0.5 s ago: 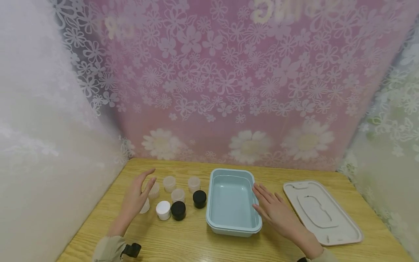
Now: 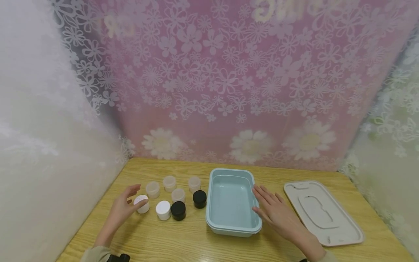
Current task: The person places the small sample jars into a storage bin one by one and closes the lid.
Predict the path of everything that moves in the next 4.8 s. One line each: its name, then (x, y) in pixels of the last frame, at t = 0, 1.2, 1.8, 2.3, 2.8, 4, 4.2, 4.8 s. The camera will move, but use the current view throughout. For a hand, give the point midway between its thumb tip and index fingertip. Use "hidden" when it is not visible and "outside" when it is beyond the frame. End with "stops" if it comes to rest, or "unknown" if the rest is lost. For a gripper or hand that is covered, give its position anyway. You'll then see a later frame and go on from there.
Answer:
white sample jar: (142, 204) (149, 191) (174, 183) (196, 178) (220, 185) (244, 215) (245, 218) (245, 223)
left hand: (149, 191) (157, 187) (182, 180) (203, 177) (228, 185) (251, 216) (251, 219) (255, 216)

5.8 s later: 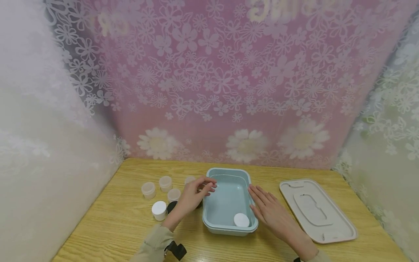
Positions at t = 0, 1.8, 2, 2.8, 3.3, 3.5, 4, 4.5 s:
white sample jar: (160, 210) (158, 206) (157, 201) (175, 187) (194, 183) (203, 182) (221, 185) (234, 196)
left hand: (220, 183) (166, 204) (165, 199) (183, 185) (202, 181) (210, 180) (228, 184) (241, 196)

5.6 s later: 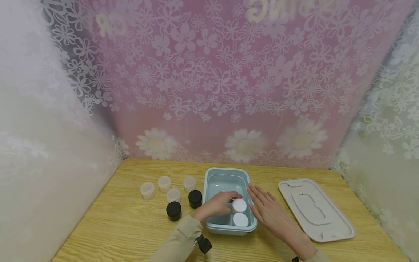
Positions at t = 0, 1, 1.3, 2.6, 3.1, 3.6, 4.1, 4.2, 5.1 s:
black sample jar: (174, 211) (174, 211) (174, 211) (174, 211) (175, 213) (177, 200) (196, 185) (199, 185) (227, 191)
left hand: (240, 203) (219, 182) (199, 179) (179, 202) (183, 211) (185, 198) (203, 184) (206, 183) (233, 190)

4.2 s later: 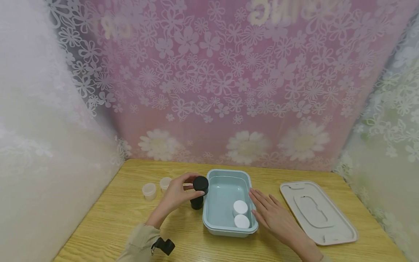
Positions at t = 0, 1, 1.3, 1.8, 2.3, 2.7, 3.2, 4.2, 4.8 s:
black sample jar: (200, 186) (229, 193) (232, 195) (234, 194) (239, 195) stops
left hand: (208, 184) (235, 192) (238, 195) (239, 194) (238, 189) (235, 177) (214, 168) (180, 190) (183, 191)

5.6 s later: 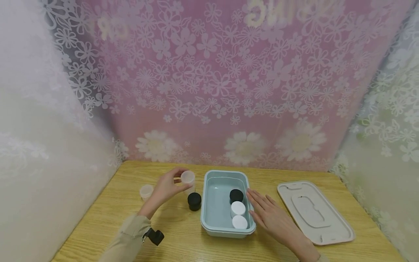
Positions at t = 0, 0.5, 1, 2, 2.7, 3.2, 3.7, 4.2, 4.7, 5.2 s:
translucent sample jar: (188, 179) (210, 172) (226, 172) (235, 180) (236, 183) stops
left hand: (195, 177) (217, 170) (233, 171) (241, 180) (240, 182) (240, 184) (236, 186) (233, 185) (237, 173) (222, 166)

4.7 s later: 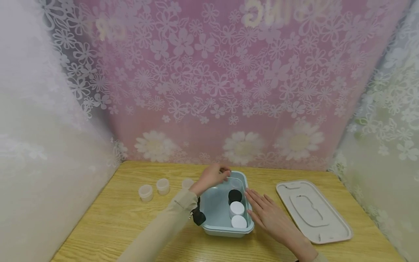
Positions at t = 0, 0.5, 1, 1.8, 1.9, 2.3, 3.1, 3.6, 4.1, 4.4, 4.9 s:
translucent sample jar: (145, 193) (145, 193) (145, 193) (145, 193) (146, 193) (145, 193) (170, 181) (196, 182) (217, 195) (221, 206) (220, 218)
left hand: (235, 172) (221, 165) (181, 164) (150, 184) (151, 187) (152, 190) (176, 181) (204, 182) (224, 196) (227, 207) (225, 220)

